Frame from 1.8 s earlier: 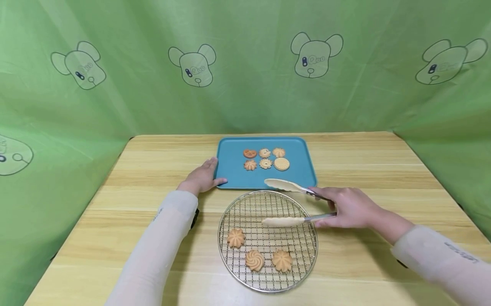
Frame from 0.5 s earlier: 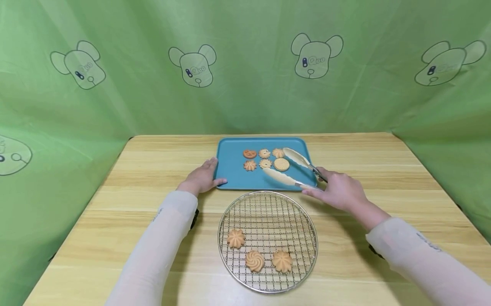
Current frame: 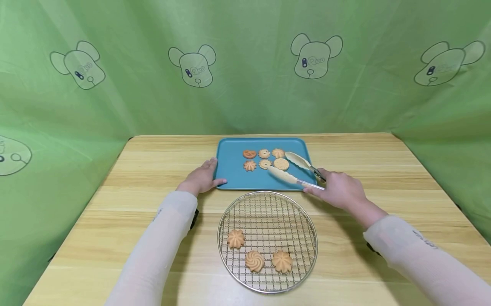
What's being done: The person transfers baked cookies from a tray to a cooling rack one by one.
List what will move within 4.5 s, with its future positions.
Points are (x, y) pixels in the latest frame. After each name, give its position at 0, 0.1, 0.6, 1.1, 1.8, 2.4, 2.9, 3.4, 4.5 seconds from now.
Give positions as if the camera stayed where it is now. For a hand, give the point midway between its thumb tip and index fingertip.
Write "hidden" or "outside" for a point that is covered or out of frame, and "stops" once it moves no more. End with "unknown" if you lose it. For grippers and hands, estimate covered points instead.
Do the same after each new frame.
metal tongs with cream tips: (297, 182) (297, 182) (299, 181) (300, 180) (308, 177) (314, 185) (309, 194) (297, 205) (275, 223)
round pale biscuit: (282, 164) (282, 164) (282, 164) (281, 164) (286, 160) (289, 167) (282, 175) (266, 186) (243, 209)
right hand: (323, 178) (323, 178) (322, 178) (323, 179) (329, 178) (337, 183) (332, 191) (320, 200) (298, 216)

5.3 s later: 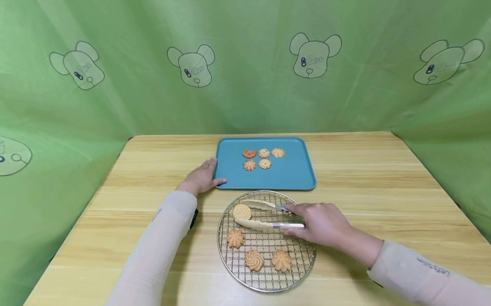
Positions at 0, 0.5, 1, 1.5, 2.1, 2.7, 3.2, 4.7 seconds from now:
metal tongs with cream tips: (273, 225) (274, 220) (277, 209) (282, 197) (285, 186) (284, 180) (283, 178) (291, 176)
right hand: (295, 217) (297, 210) (302, 198) (309, 187) (311, 178) (309, 175) (307, 173) (312, 173)

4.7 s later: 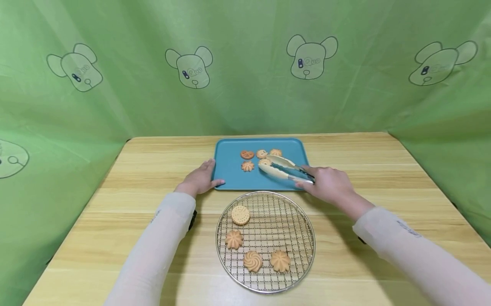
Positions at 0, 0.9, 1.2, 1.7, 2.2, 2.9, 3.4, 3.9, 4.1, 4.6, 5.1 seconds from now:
metal tongs with cream tips: (288, 177) (296, 193) (298, 201) (298, 213) (297, 223) (295, 232) (295, 230) (291, 221) (289, 217) (282, 211) (276, 197)
scalloped cookie with dark chips: (265, 164) (263, 181) (262, 193) (260, 209) (258, 224) (258, 236) stops
right hand: (310, 174) (317, 187) (319, 194) (317, 204) (315, 212) (313, 219) (312, 216) (308, 206) (307, 202) (303, 196) (299, 186)

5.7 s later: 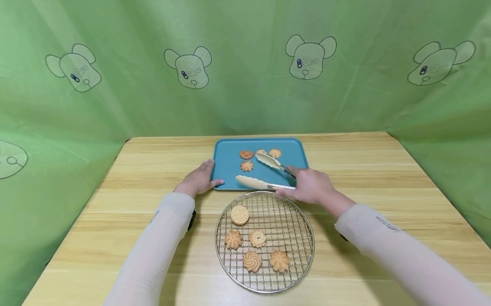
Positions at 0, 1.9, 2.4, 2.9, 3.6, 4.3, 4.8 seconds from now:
metal tongs with cream tips: (269, 186) (264, 177) (267, 176) (277, 179) (294, 189) (314, 201) (326, 212)
orange-brown star-shaped cookie: (247, 167) (248, 166) (247, 163) (252, 166) (262, 177) (276, 192) (285, 204)
right hand: (293, 177) (287, 175) (289, 174) (299, 176) (315, 184) (334, 196) (345, 205)

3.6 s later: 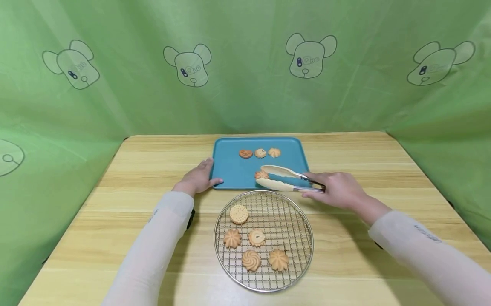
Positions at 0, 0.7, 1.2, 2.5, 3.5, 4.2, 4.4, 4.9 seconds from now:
metal tongs with cream tips: (294, 188) (314, 201) (325, 211) (334, 235) (330, 229) (313, 208) (308, 203) (299, 192)
orange-brown star-shaped cookie: (262, 176) (275, 191) (285, 203) (291, 238) stops
right hand: (315, 183) (333, 196) (344, 205) (350, 223) (344, 215) (332, 197) (328, 192) (323, 183)

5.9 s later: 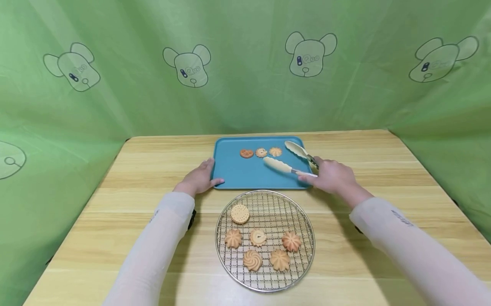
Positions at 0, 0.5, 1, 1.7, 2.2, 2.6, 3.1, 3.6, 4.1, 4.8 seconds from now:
metal tongs with cream tips: (292, 171) (292, 167) (293, 164) (292, 162) (292, 162) (293, 161) (303, 163) (310, 170) (311, 184) (318, 199)
golden ridged flower cookie: (275, 152) (275, 152) (275, 152) (275, 151) (275, 151) (275, 149) (281, 149) (283, 157) (278, 172) (280, 191)
right hand: (319, 166) (316, 164) (316, 163) (313, 161) (313, 161) (314, 161) (323, 161) (332, 167) (332, 180) (339, 193)

